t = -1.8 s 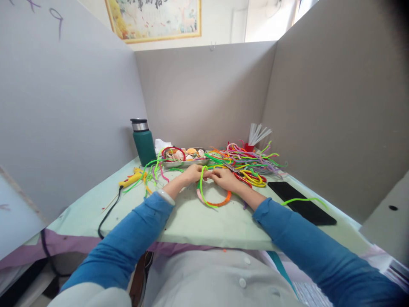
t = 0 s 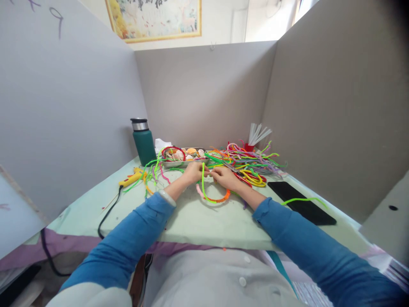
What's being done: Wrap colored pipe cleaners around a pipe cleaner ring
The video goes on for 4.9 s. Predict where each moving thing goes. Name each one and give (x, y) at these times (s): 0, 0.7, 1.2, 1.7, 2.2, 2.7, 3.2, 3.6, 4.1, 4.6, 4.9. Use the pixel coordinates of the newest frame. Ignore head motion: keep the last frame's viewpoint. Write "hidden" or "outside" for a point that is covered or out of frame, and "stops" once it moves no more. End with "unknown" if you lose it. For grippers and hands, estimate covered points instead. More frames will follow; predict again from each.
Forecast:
lime green pipe cleaner: (203, 181) (210, 172) (212, 170) (212, 170) (212, 169) (210, 164) (211, 159) (208, 158) (203, 157) (197, 159) (198, 160)

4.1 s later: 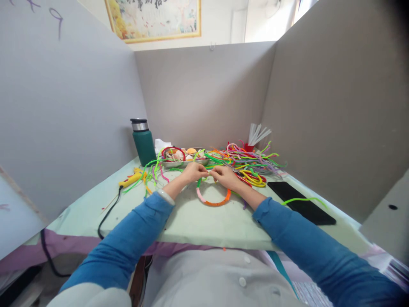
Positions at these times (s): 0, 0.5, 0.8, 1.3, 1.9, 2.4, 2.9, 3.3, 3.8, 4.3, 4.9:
lime green pipe cleaner: (203, 157) (197, 159) (198, 160) (203, 179) (207, 176) (208, 177) (212, 182) (212, 178) (211, 174) (211, 177) (211, 178)

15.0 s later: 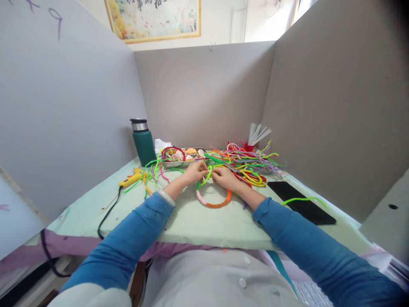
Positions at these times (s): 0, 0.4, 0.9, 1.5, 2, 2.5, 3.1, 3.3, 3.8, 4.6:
lime green pipe cleaner: (209, 174) (212, 173) (213, 173) (213, 171) (216, 170) (219, 164) (218, 160) (218, 157) (217, 160) (218, 163)

